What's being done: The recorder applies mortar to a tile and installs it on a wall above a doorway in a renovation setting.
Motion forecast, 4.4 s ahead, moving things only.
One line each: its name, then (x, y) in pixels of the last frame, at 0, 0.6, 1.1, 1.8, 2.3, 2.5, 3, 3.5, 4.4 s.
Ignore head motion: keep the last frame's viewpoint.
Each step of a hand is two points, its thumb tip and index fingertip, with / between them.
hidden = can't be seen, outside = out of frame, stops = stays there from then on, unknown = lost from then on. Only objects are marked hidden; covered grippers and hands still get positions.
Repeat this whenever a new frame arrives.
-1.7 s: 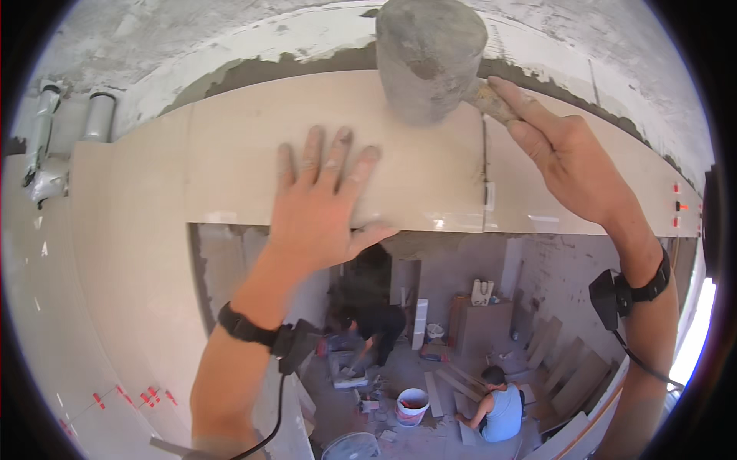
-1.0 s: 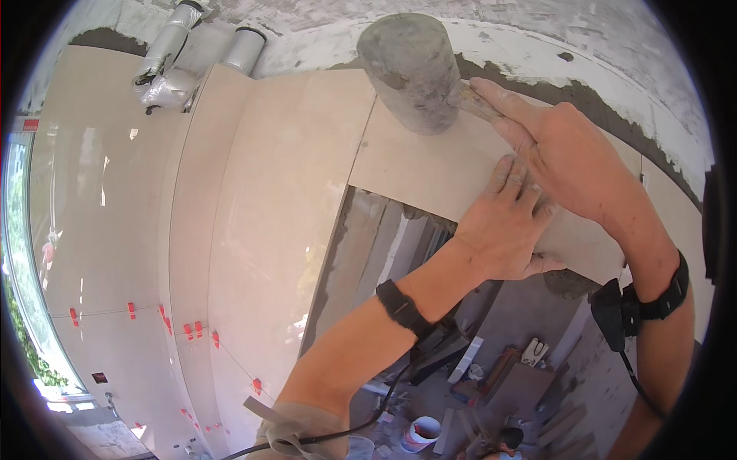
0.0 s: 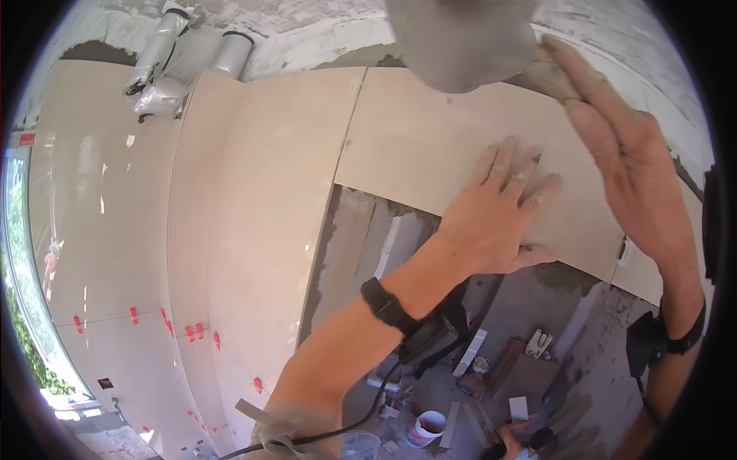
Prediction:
grey rubber mallet with wooden handle: (468, 37) (619, 121) (625, 166) (669, 105) (624, 186) (620, 162) (462, 47) (408, 81) (493, 71)
left hand: (550, 252)/(553, 175) (534, 249)/(546, 176) (538, 252)/(546, 174) (538, 251)/(546, 176) (539, 252)/(543, 178) (539, 252)/(538, 178) (548, 256)/(546, 179) (552, 256)/(541, 178) (554, 255)/(558, 180)
right hand: (578, 105)/(554, 41) (663, 233)/(659, 181) (665, 246)/(668, 193) unknown

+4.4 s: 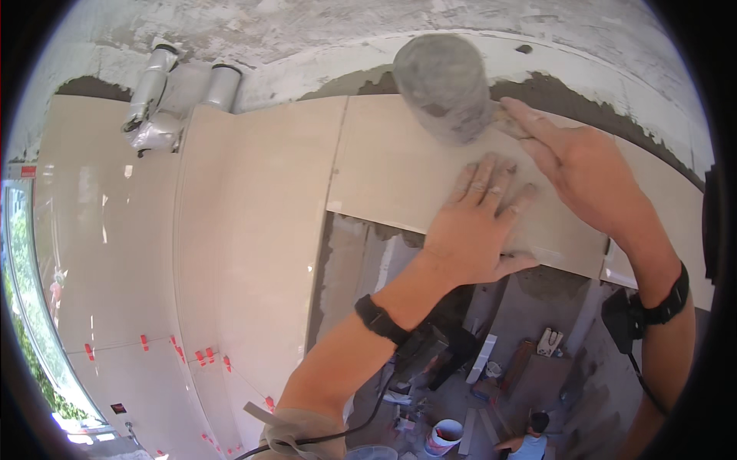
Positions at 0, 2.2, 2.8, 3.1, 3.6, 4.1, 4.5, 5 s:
mortar-covered trowel: hidden hidden hidden hidden hidden hidden outside (479, 459)
left hand: (529, 255)/(525, 183) (393, 344)/(388, 330) outside outside outside outside outside outside

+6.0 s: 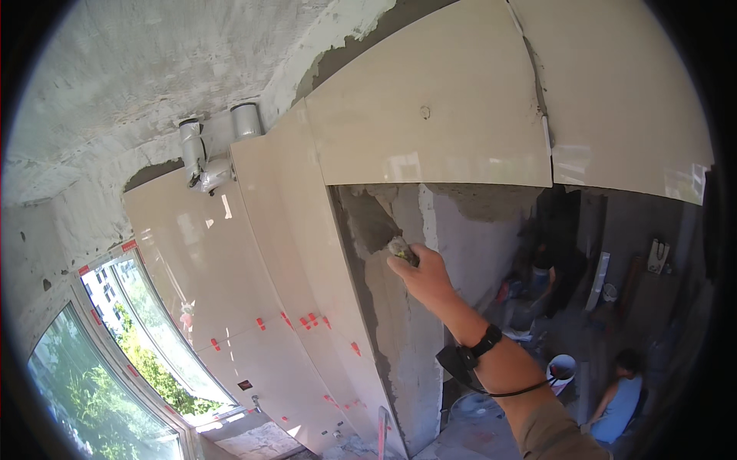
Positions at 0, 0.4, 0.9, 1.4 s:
mortar-covered trowel: (378, 227) (419, 232) (493, 256) (569, 276)
right hand: (392, 256)/(403, 258) (441, 277)/(448, 269) (513, 310)/(515, 296) (584, 340)/(589, 314)

